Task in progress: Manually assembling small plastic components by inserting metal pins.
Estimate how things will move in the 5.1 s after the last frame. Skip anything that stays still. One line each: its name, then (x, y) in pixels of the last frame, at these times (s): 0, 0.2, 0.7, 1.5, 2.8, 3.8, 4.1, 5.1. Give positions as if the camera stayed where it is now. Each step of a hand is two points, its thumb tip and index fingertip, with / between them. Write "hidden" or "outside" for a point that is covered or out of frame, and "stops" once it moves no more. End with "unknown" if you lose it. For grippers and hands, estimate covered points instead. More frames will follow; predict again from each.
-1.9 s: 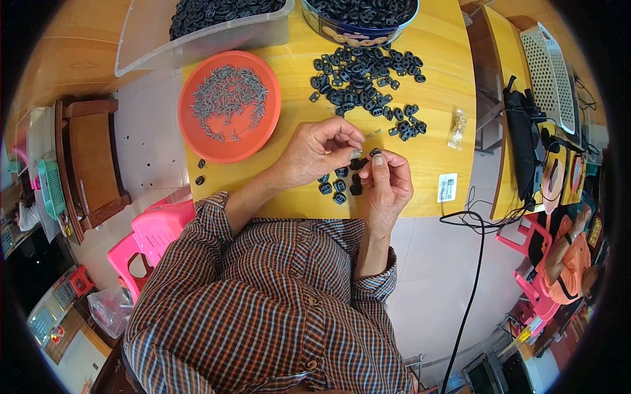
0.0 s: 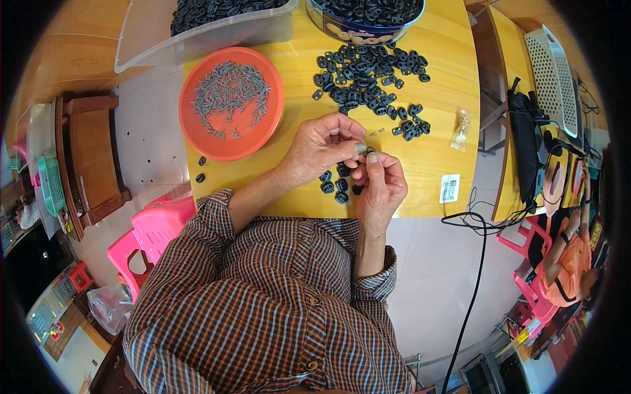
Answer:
small black plastic plunger insert: (371, 151) (370, 151) (369, 150) (373, 152) (391, 152) (399, 154) stops
black oval plastic housing: hidden hidden hidden hidden hidden (385, 134) (382, 143) (382, 148)
tiny metal spring pin: (367, 149) (366, 149) (366, 147) (370, 150) (389, 149) (397, 151) (392, 152) hidden
left hand: (359, 144)/(362, 135) (359, 145)/(362, 136) (357, 143)/(360, 131) (361, 146)/(364, 146) (358, 116)/(360, 110) (380, 137)/(393, 125) (377, 151)/(391, 136) (374, 156)/(387, 141)
right hand: (376, 156)/(371, 158) (375, 157)/(370, 158) (371, 155)/(365, 156) (378, 157)/(373, 160) (396, 157)/(391, 160) (405, 160)/(399, 162) stops

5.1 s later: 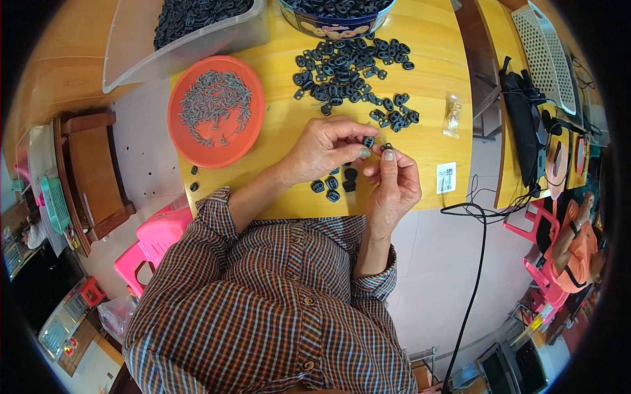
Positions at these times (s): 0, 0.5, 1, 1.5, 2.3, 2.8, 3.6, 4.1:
left hand: (362, 151)/(374, 134) (365, 142)/(373, 133) (361, 146)/(374, 128) (360, 137)/(369, 129) (361, 139)/(370, 129) (360, 144)/(372, 127) (356, 150)/(368, 140) (357, 140)/(366, 130)

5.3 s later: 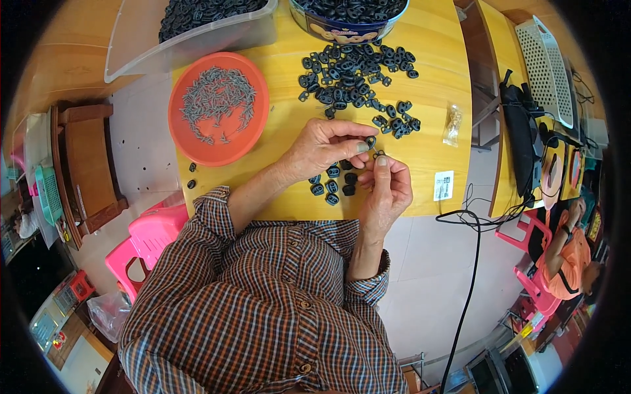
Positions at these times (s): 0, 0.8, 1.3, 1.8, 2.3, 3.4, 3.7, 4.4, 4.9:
black oval plastic housing: (371, 142) (373, 148) (372, 150) (371, 153) (370, 161) (334, 159) hidden hidden hidden
left hand: (361, 145)/(373, 132) (361, 150)/(377, 140) (363, 151)/(377, 142) (360, 154)/(378, 145) (359, 161)/(375, 152) (334, 175)/(339, 166) (335, 172)/(339, 162) (310, 188)/(308, 181) (307, 187)/(304, 181)

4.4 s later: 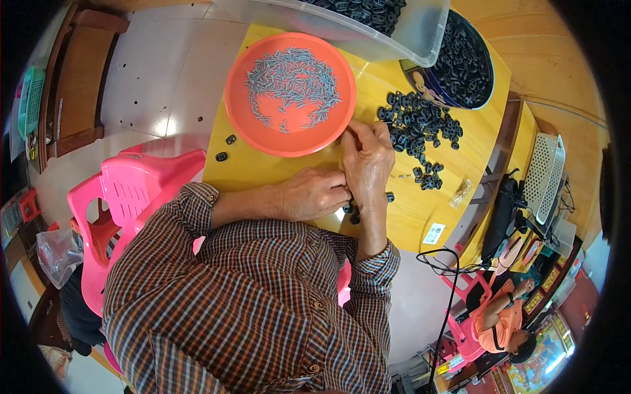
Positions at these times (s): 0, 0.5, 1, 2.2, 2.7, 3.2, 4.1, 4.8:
black oval plastic housing: hidden hidden hidden hidden hidden (437, 182) (412, 195) (416, 187)
tiny metal spring pin: hidden hidden hidden (377, 187) (382, 184) (380, 181) (403, 191) (397, 183)
left hand: (343, 204)/(344, 198) (341, 203)/(340, 196) (344, 200)/(344, 193) (371, 180)/(373, 187) (377, 181)/(379, 183) (375, 178)/(376, 180) (398, 188)/(399, 185) (392, 184)/(392, 182)
right hand: (353, 133)/(352, 122) (356, 134)/(360, 134) (369, 140)/(375, 137) (379, 192)/(386, 194) (427, 195)/(431, 194) (436, 191)/(440, 186) (416, 202)/(408, 193) (432, 194)/(433, 193)

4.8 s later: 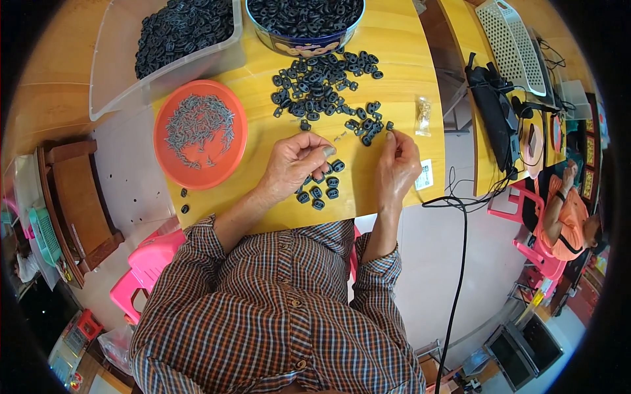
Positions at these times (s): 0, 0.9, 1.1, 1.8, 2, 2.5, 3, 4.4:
small black plastic plunger insert: (389, 126) (350, 151) (339, 156) (334, 157) (334, 155) (339, 155) (345, 155) (339, 158)
right hand: (389, 136)/(392, 135) (357, 156)/(358, 146) (347, 160)/(355, 147) (341, 159)/(349, 145) (341, 159)/(346, 150) (335, 162)/(336, 152) (351, 159)/(344, 161) (345, 161)/(338, 164)

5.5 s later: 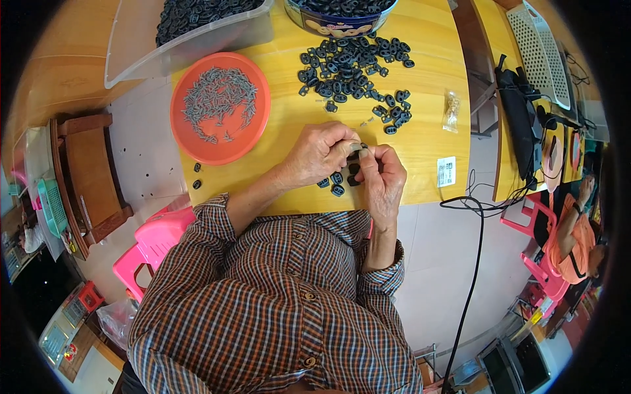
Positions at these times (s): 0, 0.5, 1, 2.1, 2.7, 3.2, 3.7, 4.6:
small black plastic plunger insert: (363, 147) (390, 149) (407, 150) (394, 146) (391, 148) (387, 149) (389, 148) (378, 152)
black oval plastic housing: (390, 129) (390, 129) hidden (371, 131) (369, 128) (374, 136) (372, 140) (372, 143)
tiny metal spring pin: (360, 146) (388, 145) (405, 147) (392, 143) (390, 144) (385, 145) (388, 144) (376, 149)
left hand: (353, 143)/(354, 146) (367, 129)/(369, 123) (386, 138)/(390, 129) (367, 133)/(376, 129) (361, 123)/(369, 123) (367, 135)/(374, 130) (366, 146)/(378, 132) (365, 150)/(378, 136)
right hand: (365, 152)/(363, 158) (395, 152)/(389, 158) (412, 155)/(405, 160) (398, 152)/(392, 156) (396, 152)/(389, 153) (392, 155)/(385, 156) (395, 154)/(388, 154) (384, 156)/(378, 156)

